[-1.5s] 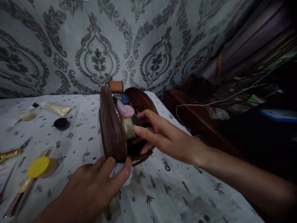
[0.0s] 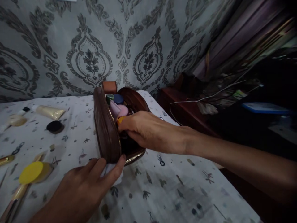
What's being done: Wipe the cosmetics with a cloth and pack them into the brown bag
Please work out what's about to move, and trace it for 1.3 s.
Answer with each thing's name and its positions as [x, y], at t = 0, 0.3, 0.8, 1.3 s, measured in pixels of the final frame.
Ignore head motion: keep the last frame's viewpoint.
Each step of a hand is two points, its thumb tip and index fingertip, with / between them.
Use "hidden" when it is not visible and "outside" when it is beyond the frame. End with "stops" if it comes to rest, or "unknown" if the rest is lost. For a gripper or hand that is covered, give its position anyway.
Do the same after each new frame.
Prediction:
right hand: [131, 131]/[124, 139] [137, 132]/[131, 133] [141, 137]/[140, 144] [139, 137]/[134, 139]

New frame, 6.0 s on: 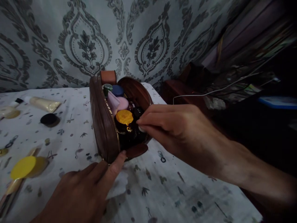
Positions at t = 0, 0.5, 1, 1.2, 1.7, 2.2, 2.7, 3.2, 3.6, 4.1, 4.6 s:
small jar with yellow lid: [28, 167] [28, 167] [28, 167] [28, 167] hidden hidden hidden outside [4, 188] [6, 192] outside
white wiping cloth: [118, 183] [119, 194] [28, 188] outside [38, 160] [39, 161] [22, 167] outside outside outside outside
left hand: [95, 186]/[124, 153] [91, 198]/[124, 163] outside/[47, 191] outside [34, 168]/[39, 154] [32, 167]/[37, 158] [16, 172]/[21, 164] outside/[0, 161] outside outside/[11, 163] outside/[3, 165]
right hand: [141, 126]/[140, 137] [137, 153]/[130, 155] unknown

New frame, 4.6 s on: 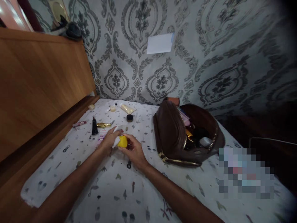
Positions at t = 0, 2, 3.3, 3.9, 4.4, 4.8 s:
small jar with yellow lid: [123, 142] [191, 149] [164, 170] [169, 179] [166, 179] [170, 181]
white wiping cloth: [116, 141] [174, 147] [152, 182] [163, 193] [162, 196] [155, 191]
left hand: [123, 130]/[122, 130] [184, 134]/[178, 135] [157, 158]/[156, 155] [174, 171]/[174, 161] [172, 169]/[166, 162] unknown
right hand: [118, 148]/[120, 135] [199, 159]/[203, 137] [175, 183]/[175, 164] [166, 184]/[165, 169] [160, 193]/[164, 169] [171, 198]/[173, 170]

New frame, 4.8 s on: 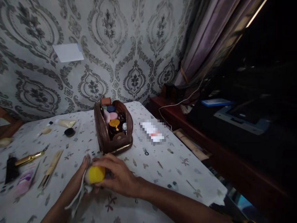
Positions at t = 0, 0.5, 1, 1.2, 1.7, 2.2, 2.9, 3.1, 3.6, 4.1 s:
small jar with yellow lid: [95, 175] [99, 169] [99, 170] [99, 165] [99, 162] [104, 166] [132, 121] [122, 120] [113, 126] [113, 131]
white wiping cloth: [89, 192] [88, 191] [86, 192] [86, 185] [87, 185] [99, 177] [113, 151] [114, 150] [113, 152] [112, 152]
right hand: [92, 190]/[91, 165] [94, 182]/[96, 158] [98, 175]/[95, 160] [96, 176]/[100, 154] [99, 170]/[101, 151] [99, 171]/[100, 157] [130, 120]/[131, 112] [120, 121]/[120, 114] [113, 127]/[109, 123] [113, 135]/[113, 133]

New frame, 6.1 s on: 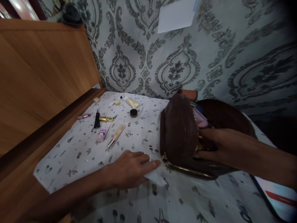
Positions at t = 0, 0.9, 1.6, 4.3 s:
white wiping cloth: [155, 177] hidden hidden [107, 125]
shiny gold cosmetic tube: [106, 119] [106, 119] [106, 119] [112, 117]
cream squeeze tube: [132, 103] [132, 103] [136, 103] [122, 114]
left hand: [145, 174]/[157, 161] [124, 106]/[128, 99] [129, 104]/[134, 101] [104, 127]/[111, 120]
right hand: [195, 147]/[191, 142] [235, 142]/[222, 130] [229, 151]/[214, 153] unknown

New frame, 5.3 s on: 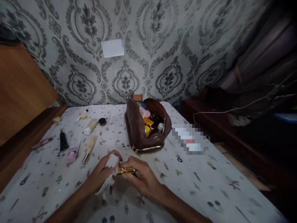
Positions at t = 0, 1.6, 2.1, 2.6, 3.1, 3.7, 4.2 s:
white wiping cloth: [109, 175] hidden [116, 173] [152, 161] [154, 150] stops
shiny gold cosmetic tube: [125, 170] [129, 172] [134, 162] [173, 130] [159, 111] [153, 110] [157, 113]
right hand: [123, 173]/[119, 170] [120, 179]/[120, 169] [138, 162]/[137, 156] [174, 129]/[180, 121] [165, 106]/[166, 104] [152, 110]/[154, 108] [159, 109]/[160, 107]

